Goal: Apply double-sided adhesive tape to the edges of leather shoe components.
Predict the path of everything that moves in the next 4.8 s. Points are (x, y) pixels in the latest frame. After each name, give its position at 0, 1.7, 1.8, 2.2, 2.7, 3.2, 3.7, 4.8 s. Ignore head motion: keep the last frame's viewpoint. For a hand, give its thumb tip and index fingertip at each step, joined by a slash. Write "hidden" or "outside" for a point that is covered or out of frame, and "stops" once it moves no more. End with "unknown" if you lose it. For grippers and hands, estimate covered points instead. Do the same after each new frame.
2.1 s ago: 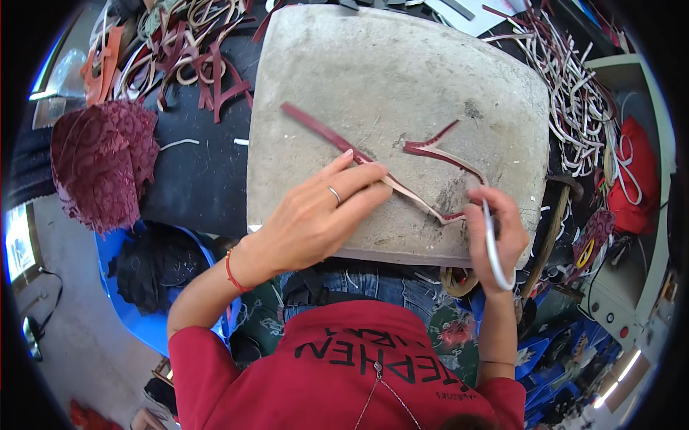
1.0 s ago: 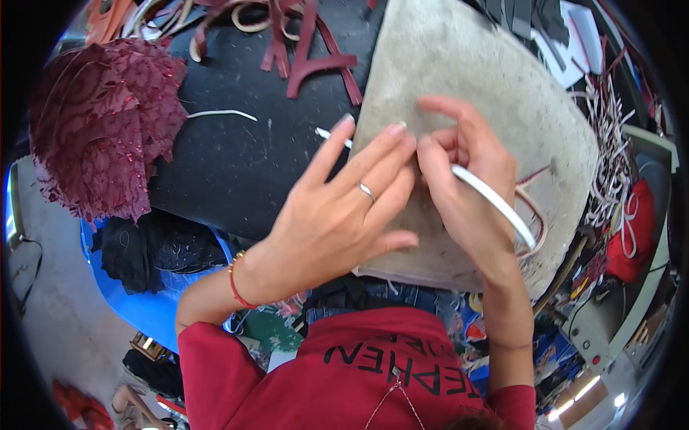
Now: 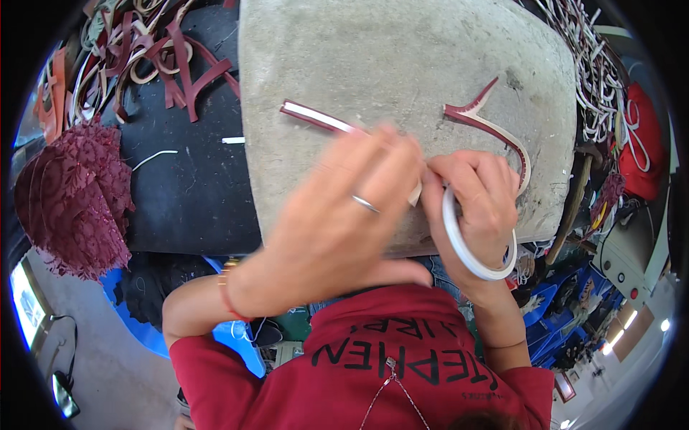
white double-sided tape roll: (477, 236) (527, 244) (523, 248) (505, 257) (513, 250) (509, 248) (490, 256) (554, 203)
maroon branched leather strap: (484, 204) (469, 200) (467, 204) (439, 206) (424, 203) (381, 201) (366, 173) (337, 181)
left hand: (418, 269)/(411, 155) (429, 264)/(457, 208) (423, 265)/(448, 206) (426, 261)/(443, 217) (412, 257)/(429, 202) (423, 256)/(445, 221) (420, 265)/(427, 218) (460, 253)/(487, 189)
right hand: (426, 179)/(429, 166) (489, 207)/(492, 201) (482, 215)/(487, 208) (463, 216)/(469, 205) (468, 218)/(472, 212) (465, 216)/(470, 201) (450, 224)/(453, 210) (512, 177)/(516, 168)

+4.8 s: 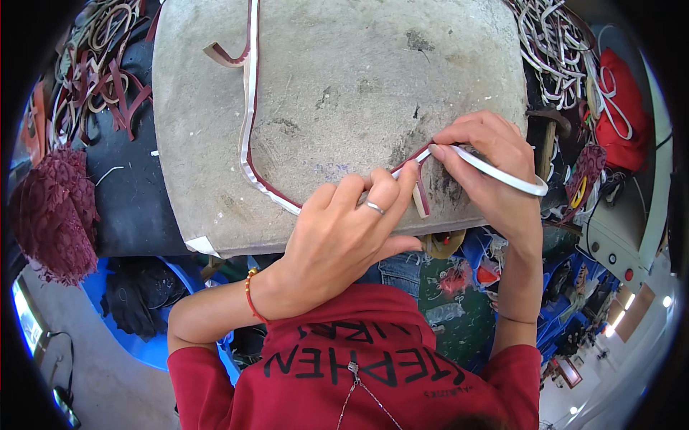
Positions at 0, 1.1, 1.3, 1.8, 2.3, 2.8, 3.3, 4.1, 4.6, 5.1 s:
white double-sided tape roll: (501, 174) (509, 204) (529, 197) (575, 225) (539, 227) (510, 208) (502, 235) (445, 280) (462, 236) (482, 241)
maroon branched leather strap: (253, 177) (409, 244) (421, 241) (424, 234) (389, 258) stops
black box-shaped device with cable: hidden hidden hidden hidden hidden hidden (297, 249) (273, 283) (268, 325) (300, 316)
left hand: (395, 243)/(410, 167) (423, 191)/(447, 159) (430, 187)/(461, 149) (436, 180)/(470, 143) (289, 217)/(291, 202) (208, 292)/(199, 294) (294, 272)/(274, 261) (280, 286)/(267, 285) (270, 333)/(259, 328) (298, 330)/(301, 315)
right hand: (442, 151)/(445, 140) (472, 144)/(482, 104) (486, 154)/(493, 141) (571, 160)/(569, 162) (502, 147)/(503, 147) (451, 142)/(446, 124) (418, 145)/(419, 120) (358, 189)/(362, 162) (389, 172)/(387, 155) (407, 171)/(403, 158)

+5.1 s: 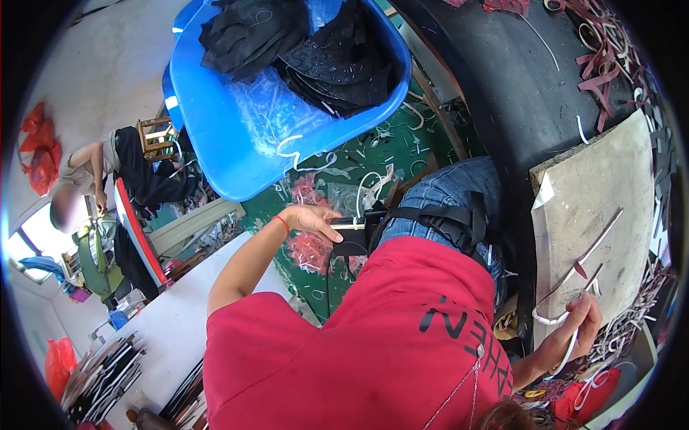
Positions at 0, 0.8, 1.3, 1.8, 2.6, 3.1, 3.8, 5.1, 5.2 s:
white double-sided tape roll: (565, 353) (551, 359) (549, 355) (544, 353) (554, 362) (546, 342) (580, 306) (540, 332) (547, 341)
maroon branched leather strap: (540, 318) (540, 318) (540, 318) (540, 318) (540, 318) (540, 318) (540, 318) (557, 274) (557, 275)
left hand: (341, 242)/(346, 232) (350, 219)/(359, 226) (360, 243)/(362, 237) (335, 251)/(332, 252) (450, 219)/(467, 216) (538, 263)/(561, 267) (507, 267)/(538, 257) (546, 238)/(573, 250) (545, 238)/(573, 251)
right hand: (585, 303)/(584, 295) (568, 314)/(567, 309) (562, 311)/(562, 305) (556, 308)/(556, 303) (570, 346)/(571, 327) (543, 308)/(562, 304) (558, 258)/(577, 223) (535, 291)/(550, 282) (539, 292)/(553, 288)

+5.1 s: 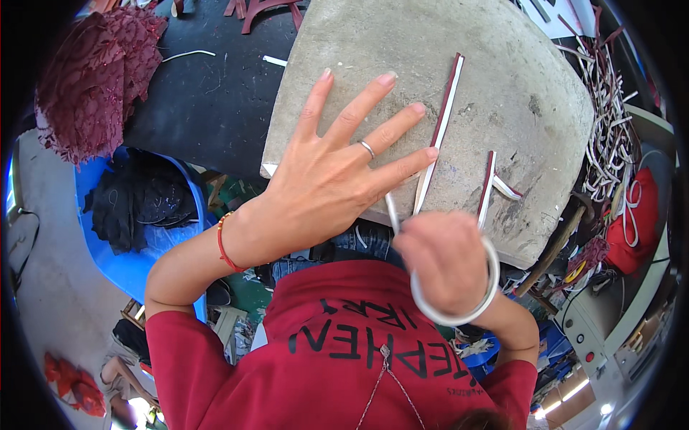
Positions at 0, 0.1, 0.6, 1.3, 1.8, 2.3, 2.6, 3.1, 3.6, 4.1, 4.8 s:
white double-sided tape roll: (455, 282) (466, 291) (521, 216) (483, 224) (486, 220) (474, 232) (468, 242) (465, 251) (534, 210) (583, 214) (656, 253)
maroon branched leather strap: (422, 204) (423, 205) (424, 263) (424, 263) (424, 263) (418, 263) (416, 262) (411, 255) (428, 255) (380, 89) (645, 213)
left hand: (380, 179)/(424, 157) (379, 180)/(425, 158) (376, 189)/(382, 160) (361, 223)/(376, 194) (368, 244)/(378, 207) (360, 235)/(367, 201) (367, 229)/(377, 193) (370, 222)/(379, 194) (377, 220)/(401, 182) (301, 47)/outside outside
right hand: (414, 243)/(414, 225) (411, 245)/(414, 235) (445, 192)/(467, 190) (422, 184)/(433, 182) (421, 183)/(435, 186) (413, 190)/(425, 190) (408, 193)/(418, 191) (416, 199)/(419, 191) (482, 166)/(492, 160) (566, 158)/(582, 147) unknown

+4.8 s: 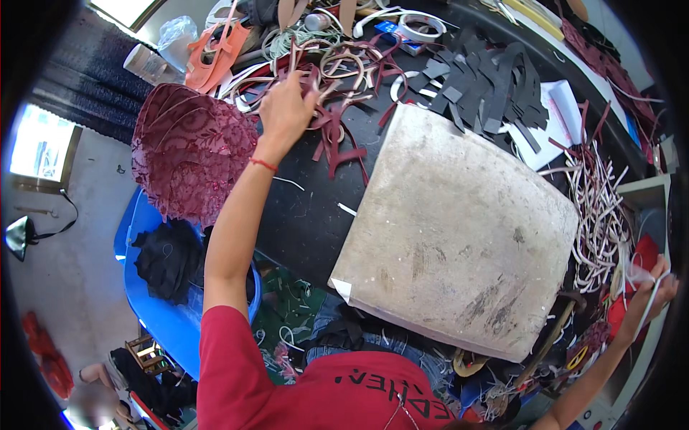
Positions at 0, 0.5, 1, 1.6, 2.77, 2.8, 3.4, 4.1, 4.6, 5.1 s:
white double-sided tape roll: (648, 303) (600, 315) (552, 298) (550, 330) (485, 307) (484, 310) (510, 321) (489, 329) (496, 316) (473, 326)
maroon branched leather strap: hidden (324, 32) (493, 180) (490, 281) (484, 290) (484, 290) (481, 290) (454, 287) (455, 284) (416, 292)
left hand: (311, 88)/(298, 74) outside (493, 155)/(516, 150) (372, 278)/(389, 258) (381, 299)/(378, 236) (381, 300)/(378, 237) (427, 338)/(437, 271) (423, 337)/(438, 287) (406, 325)/(430, 279) (415, 336)/(431, 295)
right hand: (650, 263)/(660, 250) (599, 275)/(617, 263) (526, 238)/(575, 210) (541, 291)/(553, 268) (453, 279)/(462, 267) (451, 280)/(459, 271) (474, 300)/(488, 281) (458, 301)/(465, 293) (464, 293)/(466, 288) (448, 300)/(451, 289)

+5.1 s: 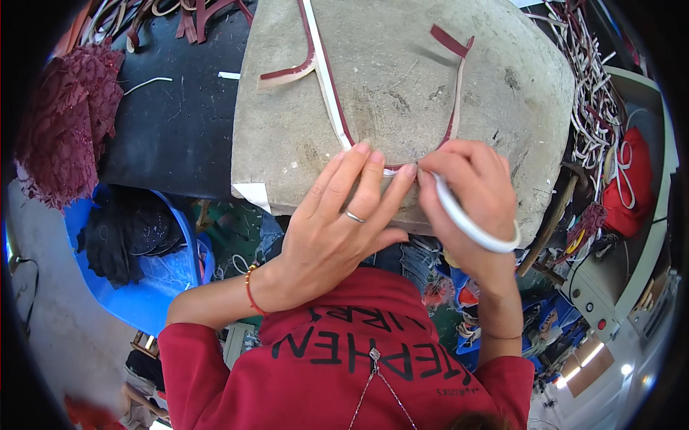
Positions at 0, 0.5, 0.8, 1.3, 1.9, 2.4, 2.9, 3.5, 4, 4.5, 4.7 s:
white double-sided tape roll: (476, 215) (458, 239) (483, 228) (480, 226) (538, 157) (565, 172) (586, 251) (561, 178) (575, 195) (526, 195) (465, 158)
maroon branched leather strap: (379, 170) (345, 151) (339, 145) (312, 134) (290, 142) (294, 154) (411, 212) (398, 222) (399, 220) (436, 210) (435, 211)
left hand: (390, 235)/(403, 172) (383, 239)/(391, 177) (392, 238)/(412, 189) (401, 239)/(413, 181) (421, 234)/(444, 167) (426, 227)/(447, 160) (475, 165)/(506, 133) (462, 153)/(482, 129) (475, 142)/(510, 116) (333, 175)/(340, 129) (339, 181)/(339, 133)
right hand: (430, 177)/(432, 160) (413, 201)/(422, 181) (435, 188)/(442, 173) (440, 183)/(448, 165) (485, 149)/(489, 135) (540, 131)/(545, 131) (573, 164)/(599, 124) (520, 126)/(522, 112) (562, 139)/(561, 144) (474, 99)/(460, 55) (380, 120)/(348, 52)

